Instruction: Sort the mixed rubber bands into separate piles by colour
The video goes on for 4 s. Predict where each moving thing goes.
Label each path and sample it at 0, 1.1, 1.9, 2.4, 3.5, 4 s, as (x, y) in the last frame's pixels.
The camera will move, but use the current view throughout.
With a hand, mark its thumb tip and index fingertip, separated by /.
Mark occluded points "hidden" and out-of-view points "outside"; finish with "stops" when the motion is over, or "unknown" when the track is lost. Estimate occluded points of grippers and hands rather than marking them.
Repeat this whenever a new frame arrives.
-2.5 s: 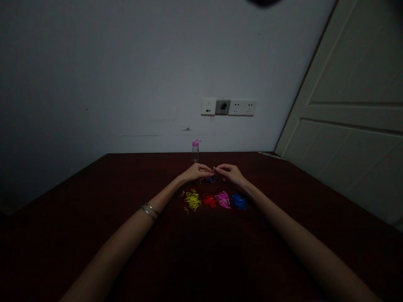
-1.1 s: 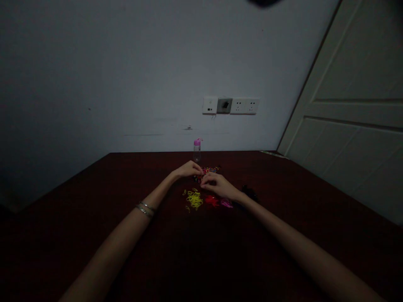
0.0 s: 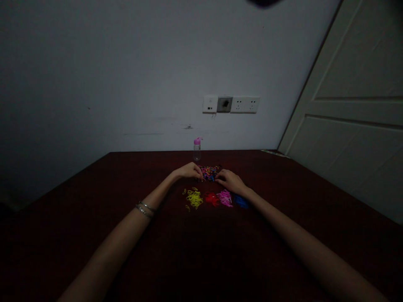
blue rubber band: hidden hidden hidden (222, 180) (229, 181) (240, 189)
left hand: (202, 179)/(203, 180) (195, 174)/(195, 174) (186, 176)/(188, 177) (203, 188)/(205, 189) (203, 181)/(206, 183) (212, 184)/(214, 183)
right hand: (217, 180)/(215, 180) (215, 179)/(215, 181) (225, 176)/(224, 177) (224, 181)/(222, 178) (236, 182)/(229, 182) (244, 191)/(239, 189)

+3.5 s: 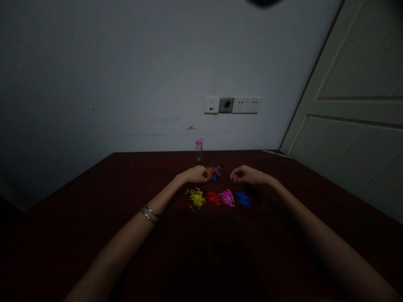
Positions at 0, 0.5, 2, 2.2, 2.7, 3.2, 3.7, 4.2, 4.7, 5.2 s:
blue rubber band: (232, 181) (242, 188) hidden hidden hidden hidden hidden hidden hidden hidden
blue rubber band: hidden hidden hidden hidden hidden hidden hidden (218, 175) (233, 178) hidden
left hand: (205, 181)/(208, 182) (214, 184)/(217, 183) (220, 180)/(220, 181) (222, 181)/(224, 182) (235, 185)/(236, 187) (186, 158)/(187, 164) (183, 161)/(184, 166) stops
right hand: (238, 181)/(232, 181) (246, 190)/(242, 189) (246, 182)/(243, 183) (246, 181)/(244, 182) (248, 180)/(246, 181) (245, 182)/(243, 183) (225, 184)/(223, 184) (218, 181)/(218, 181) (238, 180)/(237, 181) (243, 178)/(241, 180)

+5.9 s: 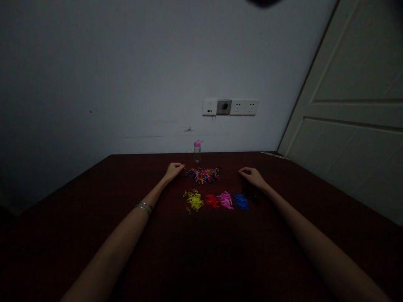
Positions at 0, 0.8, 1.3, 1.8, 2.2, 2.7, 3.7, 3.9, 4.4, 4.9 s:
pink rubber band: hidden hidden hidden (202, 176) (222, 194) hidden hidden hidden hidden hidden
left hand: (185, 165)/(185, 170) (202, 181)/(199, 180) (200, 181)/(201, 181) (202, 179)/(203, 181) (220, 193)/(221, 195) (192, 163)/(192, 170) (186, 164)/(187, 171) (186, 164)/(187, 171) (197, 170)/(196, 171) (210, 177)/(211, 177)
right hand: (241, 173)/(239, 173) (241, 175)/(238, 174) (241, 175)/(238, 174) (241, 176)/(238, 175) (241, 176)/(238, 175) (240, 176)/(236, 175) (213, 177)/(211, 176) (215, 177)/(212, 175) stops

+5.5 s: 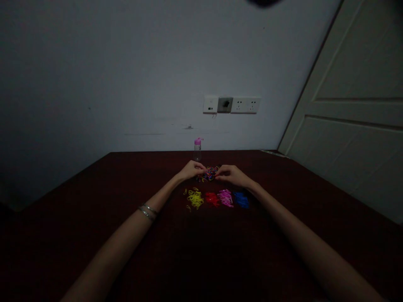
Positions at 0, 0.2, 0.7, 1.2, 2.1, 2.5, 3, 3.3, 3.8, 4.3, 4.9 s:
red rubber band: (215, 176) (212, 188) hidden hidden hidden hidden hidden hidden hidden hidden hidden
left hand: (206, 172)/(207, 173) (204, 171)/(205, 171) (213, 178)/(214, 179) (234, 193)/(237, 194) (192, 160)/(192, 166) (191, 160)/(192, 167) (191, 161)/(193, 167) (191, 160)/(192, 167) (191, 160)/(192, 167) (199, 174)/(201, 174) (202, 178)/(204, 178)
right hand: (217, 178)/(216, 177) (215, 189)/(213, 187) (228, 170)/(228, 173) (235, 166)/(235, 170) (225, 175)/(222, 174) (219, 176)/(215, 169) (222, 174)/(217, 168) (223, 172)/(219, 166) (229, 178)/(222, 176) (227, 179)/(221, 178) (225, 178)/(222, 177)

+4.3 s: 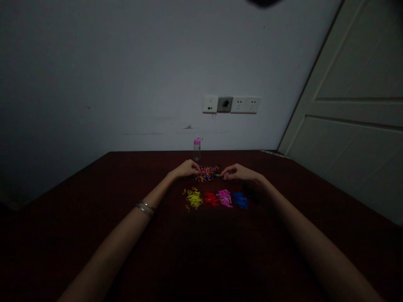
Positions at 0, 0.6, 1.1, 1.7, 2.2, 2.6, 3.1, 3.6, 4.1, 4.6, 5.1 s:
yellow rubber band: (219, 175) (219, 175) (219, 175) (218, 175) (219, 174) (220, 172) (197, 187) hidden hidden hidden hidden
left hand: (199, 174)/(200, 174) (202, 178)/(203, 178) (199, 178)/(201, 179) (193, 184)/(193, 184) (193, 182)/(193, 184) (193, 181)/(192, 184) (190, 177)/(190, 180) (196, 179)/(197, 178) (200, 182)/(198, 180) (198, 178)/(198, 179) (218, 179)/(219, 180)
right hand: (226, 180)/(221, 178) (225, 178)/(222, 177) (226, 178)/(222, 177) (221, 176)/(218, 174) (221, 175)/(217, 172) (224, 172)/(220, 170) (203, 189)/(197, 188) (215, 173)/(212, 172) (229, 170)/(226, 170) (227, 174)/(223, 172) (225, 176)/(219, 172)

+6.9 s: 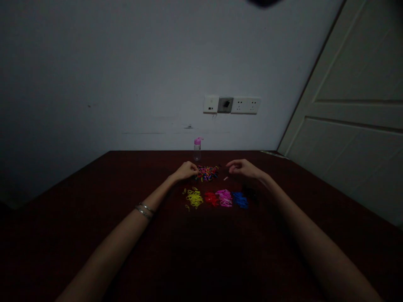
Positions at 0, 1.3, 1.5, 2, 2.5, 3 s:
pink rubber band: (225, 178) (225, 187) (224, 190) hidden hidden hidden
left hand: (199, 173)/(198, 174) (193, 173)/(193, 173) (196, 178)/(194, 178) (195, 183)/(195, 182) (208, 178)/(209, 178) (242, 182)/(242, 182)
right hand: (231, 173)/(226, 169) (231, 189)/(224, 186) (231, 189)/(223, 187) (236, 171)/(235, 173) stops

